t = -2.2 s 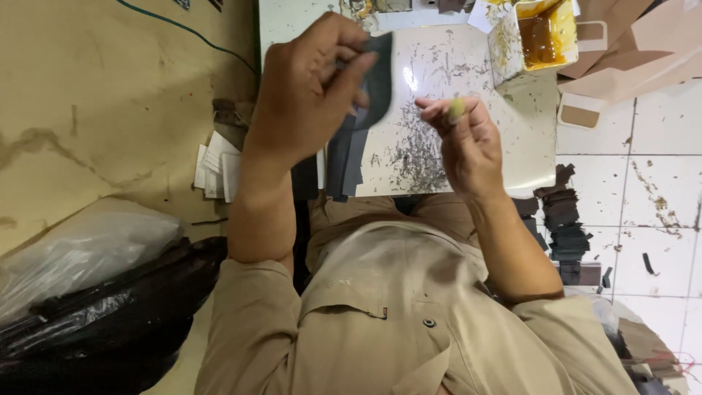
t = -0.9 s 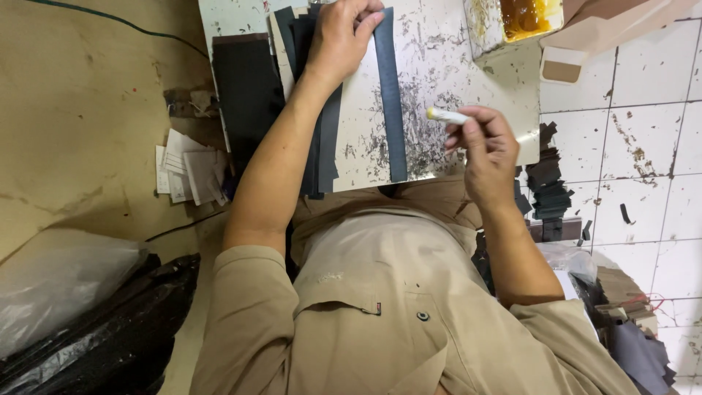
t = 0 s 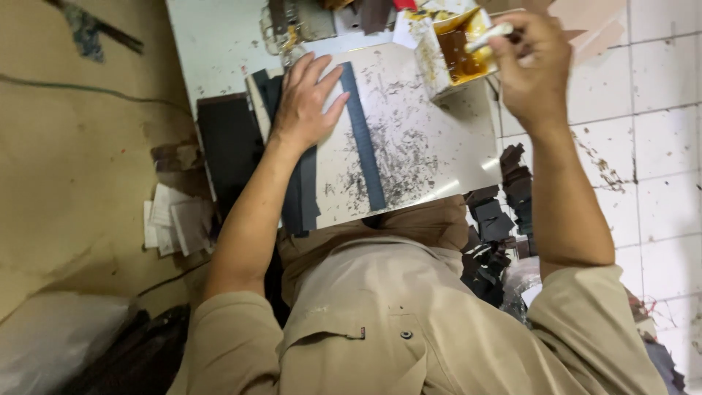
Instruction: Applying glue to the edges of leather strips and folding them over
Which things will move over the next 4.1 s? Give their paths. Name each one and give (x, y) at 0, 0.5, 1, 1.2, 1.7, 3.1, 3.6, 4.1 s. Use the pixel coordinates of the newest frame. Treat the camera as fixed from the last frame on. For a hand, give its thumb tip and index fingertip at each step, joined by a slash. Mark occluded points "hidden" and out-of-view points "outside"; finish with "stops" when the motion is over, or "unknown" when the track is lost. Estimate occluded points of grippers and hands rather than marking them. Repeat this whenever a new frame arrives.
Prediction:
white glue applicator stick: (488, 37) (450, 34) (477, 45) (463, 98) (356, 56) (362, 118) (375, 170) (391, 159)
right hand: (495, 35)/(494, 28) (451, 36)/(451, 18) (484, 38)/(479, 36) (465, 87)/(459, 85) (364, 49)/(358, 46) (368, 112)/(364, 109) (379, 171)/(373, 164) (395, 158)/(389, 156)

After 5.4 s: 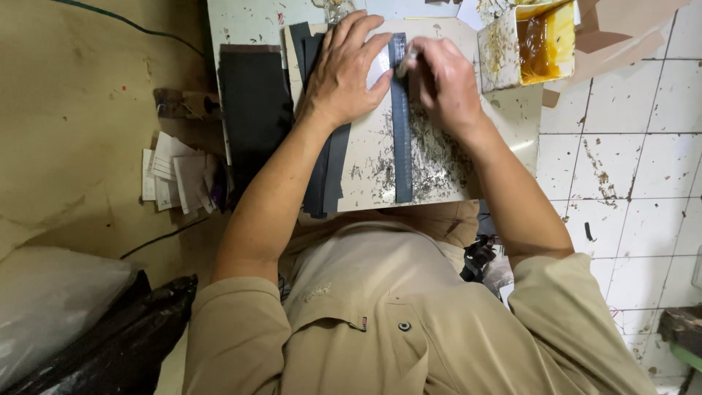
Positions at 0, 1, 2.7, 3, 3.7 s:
white glue applicator stick: (407, 61) (405, 24) (412, 194) (550, 110) (567, 40)
right hand: (418, 54)/(413, 48) (420, 19)/(413, 8) (422, 196)/(408, 190) (564, 108)/(570, 105) (578, 32)/(571, 40)

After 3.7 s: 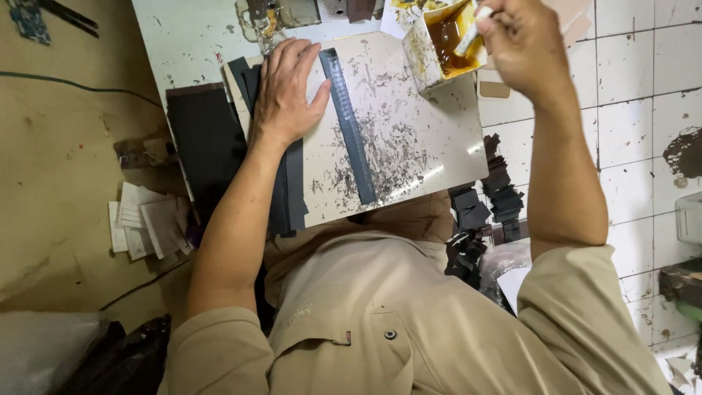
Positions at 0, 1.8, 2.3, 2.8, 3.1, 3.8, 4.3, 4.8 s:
narrow blue-grey leather strip: (349, 126) hidden hidden hidden (348, 131) (375, 197) (399, 143) (388, 149)
white glue applicator stick: (472, 32) (371, 190) (376, 177) (414, 142) (368, 47) (368, 38) stops
right hand: (483, 23)/(478, 31) (372, 194)/(370, 183) (377, 179)/(372, 171) (417, 150)/(420, 142) (374, 60)/(373, 57) (399, 98)/(392, 90) (478, 110)/(460, 111) (457, 126)/(457, 119)

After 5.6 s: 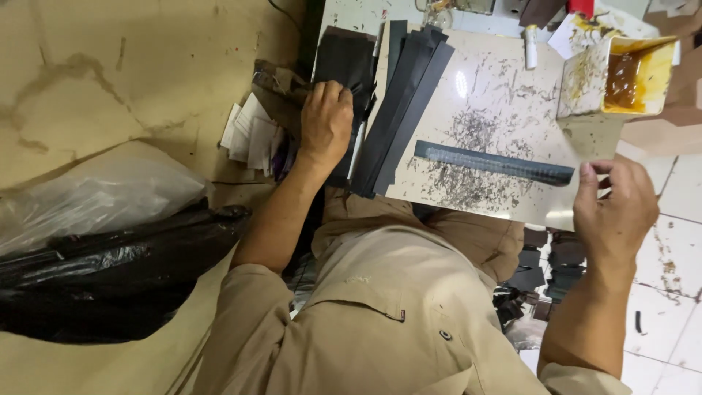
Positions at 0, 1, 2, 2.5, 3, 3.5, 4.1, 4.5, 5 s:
wide black fabric panel: (340, 101) (534, 217) (503, 174) (502, 173) (500, 174) stops
left hand: (339, 102)/(346, 94) (468, 214)/(488, 203) (433, 163)/(427, 174) (433, 163)/(428, 173) (432, 165)/(427, 173) (432, 165)/(428, 173) (435, 165)/(428, 172) (435, 160)/(427, 168) (435, 154)/(428, 163)
right hand: (586, 166)/(593, 168) (588, 213)/(567, 204) (575, 176)/(578, 190) (573, 175)/(578, 189) (572, 177)/(578, 189) (573, 179)/(574, 174) (528, 184)/(536, 166) (506, 182)/(514, 161) (497, 184)/(505, 161)

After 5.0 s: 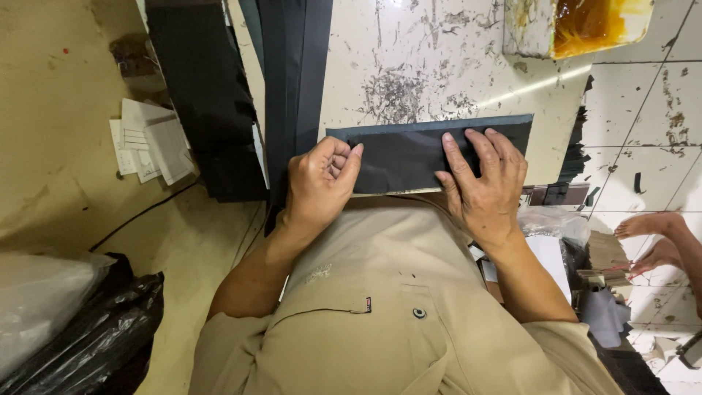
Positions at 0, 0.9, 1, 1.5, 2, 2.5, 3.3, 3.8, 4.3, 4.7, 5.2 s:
narrow blue-grey leather strip: (429, 125) (429, 125) (429, 125) (429, 125) (429, 125) (429, 125) (429, 124) (444, 122) (449, 122) stops
wide black fabric panel: (433, 159) (435, 158) (434, 158) (434, 159) (436, 159) (438, 155) (442, 155) (451, 153) stops
left hand: (357, 149)/(351, 162) (357, 145)/(350, 156) (358, 145)/(349, 156) (356, 142)/(349, 153) (348, 148)/(336, 149) (362, 171)/(369, 144) (482, 167)/(502, 141) (497, 166)/(518, 136) (410, 177)/(411, 139) (396, 187)/(391, 147) (409, 183)/(403, 141)
right hand: (437, 171)/(443, 138) (394, 181)/(401, 142) (393, 180)/(399, 142) (359, 180)/(364, 142) (357, 176)/(360, 139) (403, 175)/(423, 133) (497, 169)/(525, 130) (519, 169)/(539, 131) (523, 171)/(545, 131) (455, 180)/(479, 132) (495, 167)/(537, 129)

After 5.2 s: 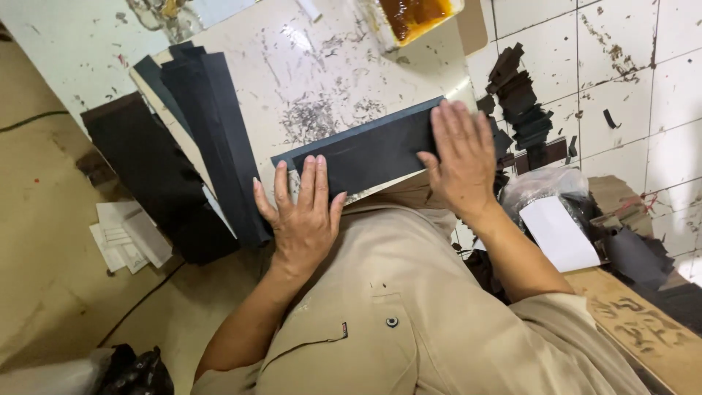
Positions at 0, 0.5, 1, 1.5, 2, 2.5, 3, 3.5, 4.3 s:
narrow blue-grey leather strip: (358, 129) (358, 129) (358, 135) (390, 128) (374, 137) (285, 112) (289, 112) (302, 114) (302, 116)
white glue applicator stick: (308, 9) (308, 9) (308, 9) (308, 9) (308, 9) (308, 9) (308, 9) outside outside
wide black fabric panel: (375, 154) (375, 154) (374, 158) (383, 164) (383, 164) (291, 135) (276, 134) stops
left hand: (343, 193)/(322, 160) (410, 165)/(401, 137) (407, 138)/(404, 118) (406, 146)/(401, 130) (316, 187)/(313, 171) (219, 94)/(207, 92) (234, 53)/(221, 26) (265, 47)/(249, 22) (254, 63)/(233, 28)
right hand: (415, 154)/(432, 110) (429, 157)/(445, 113) (469, 129)/(481, 104) (425, 135)/(434, 121) (449, 115)/(453, 118) (379, 151)/(385, 119) (312, 181)/(314, 161) (289, 17)/outside outside

